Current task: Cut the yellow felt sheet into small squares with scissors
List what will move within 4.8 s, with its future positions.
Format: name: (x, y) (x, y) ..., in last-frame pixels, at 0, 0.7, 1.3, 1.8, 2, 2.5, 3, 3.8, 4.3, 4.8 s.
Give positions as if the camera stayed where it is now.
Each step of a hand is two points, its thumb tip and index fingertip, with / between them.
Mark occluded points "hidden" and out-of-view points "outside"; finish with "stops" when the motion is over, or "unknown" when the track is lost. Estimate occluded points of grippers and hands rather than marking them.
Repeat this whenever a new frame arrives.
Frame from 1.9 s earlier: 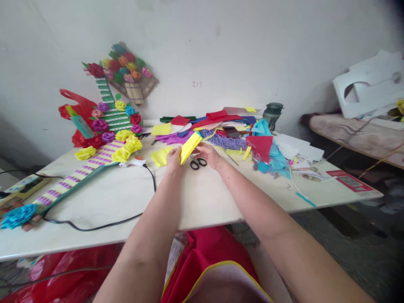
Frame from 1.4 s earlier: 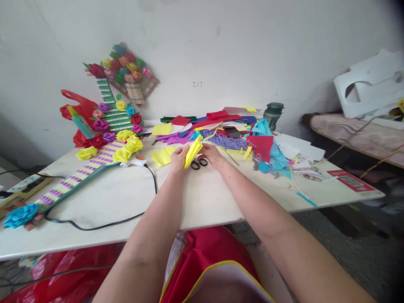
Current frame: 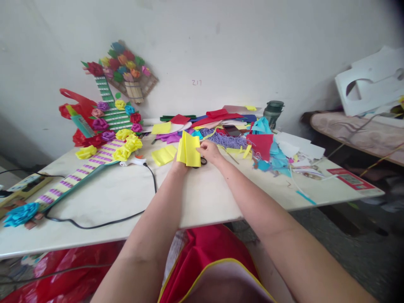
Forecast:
long folded yellow felt strip: (183, 148) (182, 148) (185, 148) (193, 150) (193, 150) (192, 149) (192, 148) (195, 149) stops
small yellow felt piece: (194, 151) (223, 136) (231, 145) stops
left hand: (185, 145)/(188, 147) (181, 146)/(188, 145) (187, 144)/(189, 145) (190, 143)/(188, 143) (190, 144)/(186, 142) (190, 144)/(186, 149) (189, 143)/(185, 147) (192, 143)/(189, 147) stops
right hand: (196, 148)/(201, 151) (228, 137)/(228, 140) (201, 136)/(201, 136) (197, 145)/(192, 142) (198, 147)/(192, 142) (200, 146)/(198, 133) (199, 144)/(199, 141) (203, 148)/(199, 144) (201, 144)/(200, 144) (202, 148)/(199, 149)

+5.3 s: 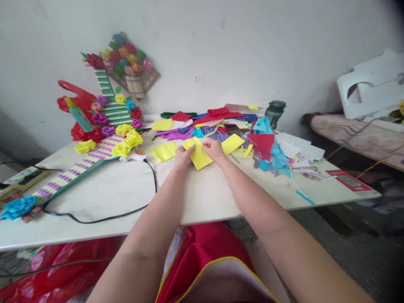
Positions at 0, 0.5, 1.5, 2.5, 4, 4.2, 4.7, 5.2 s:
long folded yellow felt strip: (198, 153) (197, 152) (198, 157) (200, 161) (199, 159) stops
left hand: (197, 145)/(195, 145) (196, 146)/(192, 143) (194, 149)/(188, 137) (196, 152)/(195, 149) (194, 146)/(191, 147) (194, 145)/(191, 147) (191, 143)/(184, 150) (190, 142)/(187, 139)

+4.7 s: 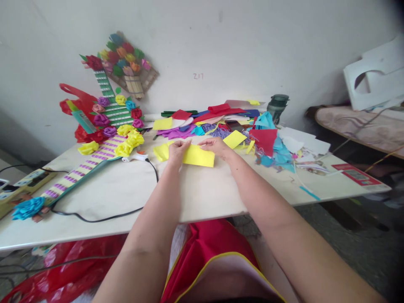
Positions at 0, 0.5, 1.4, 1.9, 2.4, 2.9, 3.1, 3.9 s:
left hand: (191, 141)/(185, 148) (191, 140)/(187, 137) (199, 145)/(196, 136) (197, 143)/(196, 136) unknown
right hand: (201, 148)/(198, 145) (200, 148)/(196, 142) (200, 146)/(200, 153) (198, 150)/(204, 153) (198, 146)/(208, 150) (199, 142)/(201, 150) (198, 149)/(204, 152) (197, 151)/(203, 154)

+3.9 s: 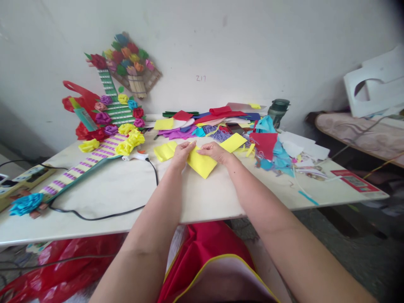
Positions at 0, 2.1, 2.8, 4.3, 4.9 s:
long folded yellow felt strip: (202, 162) (190, 149) (189, 136) (197, 137) (199, 138)
left hand: (197, 143)/(191, 151) (177, 135)/(179, 142) (192, 142)/(193, 139) stops
right hand: (197, 152)/(203, 155) (198, 147)/(206, 153) (195, 147)/(198, 148) (206, 142)/(204, 143) (213, 140)/(210, 139)

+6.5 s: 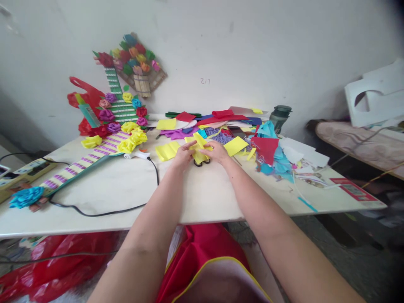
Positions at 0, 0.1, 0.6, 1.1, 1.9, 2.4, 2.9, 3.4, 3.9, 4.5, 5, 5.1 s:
long folded yellow felt strip: (199, 148) (200, 149) (202, 146) (203, 153) (197, 153) (198, 152) (204, 150) (203, 151) (203, 151) (208, 150) (201, 150) (202, 149)
left hand: (196, 151)/(197, 141) (196, 152)/(198, 141) (189, 149)/(189, 142) (186, 150)/(188, 144) (183, 150)/(186, 144) (181, 149)/(184, 144) (183, 150)/(186, 144) (181, 149)/(184, 144) (181, 149)/(183, 144) (181, 150)/(184, 144) (185, 147)/(177, 137) (189, 146)/(184, 137)
right hand: (201, 150)/(203, 147) (202, 150)/(204, 148) (221, 140)/(219, 139) (220, 146)/(218, 143) (214, 158)/(210, 154) (219, 148)/(217, 147) (236, 146)/(235, 141) (225, 153)/(224, 151) (225, 151)/(226, 148) (245, 142)/(244, 135) (218, 149)/(218, 144) (217, 146)/(217, 140)

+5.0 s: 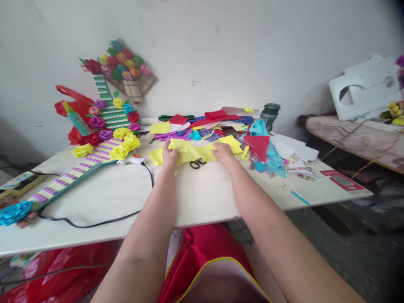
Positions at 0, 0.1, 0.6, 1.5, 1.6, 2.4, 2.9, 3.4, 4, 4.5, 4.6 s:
left hand: (179, 150)/(170, 140) (183, 149)/(178, 140) (191, 145)/(191, 150) (183, 146)/(186, 152) (184, 146)/(187, 152) (186, 149)/(182, 156) (178, 146)/(178, 156) (175, 147)/(175, 156) (174, 151)/(175, 154) stops
right hand: (212, 150)/(212, 145) (211, 147)/(210, 141) (200, 142)/(198, 134) (187, 141)/(182, 134) (187, 141)/(181, 134) (184, 140)/(185, 143) (193, 133)/(192, 131) (192, 151)/(192, 144) (192, 154)/(194, 146) (194, 154)/(194, 147) (195, 151)/(194, 146)

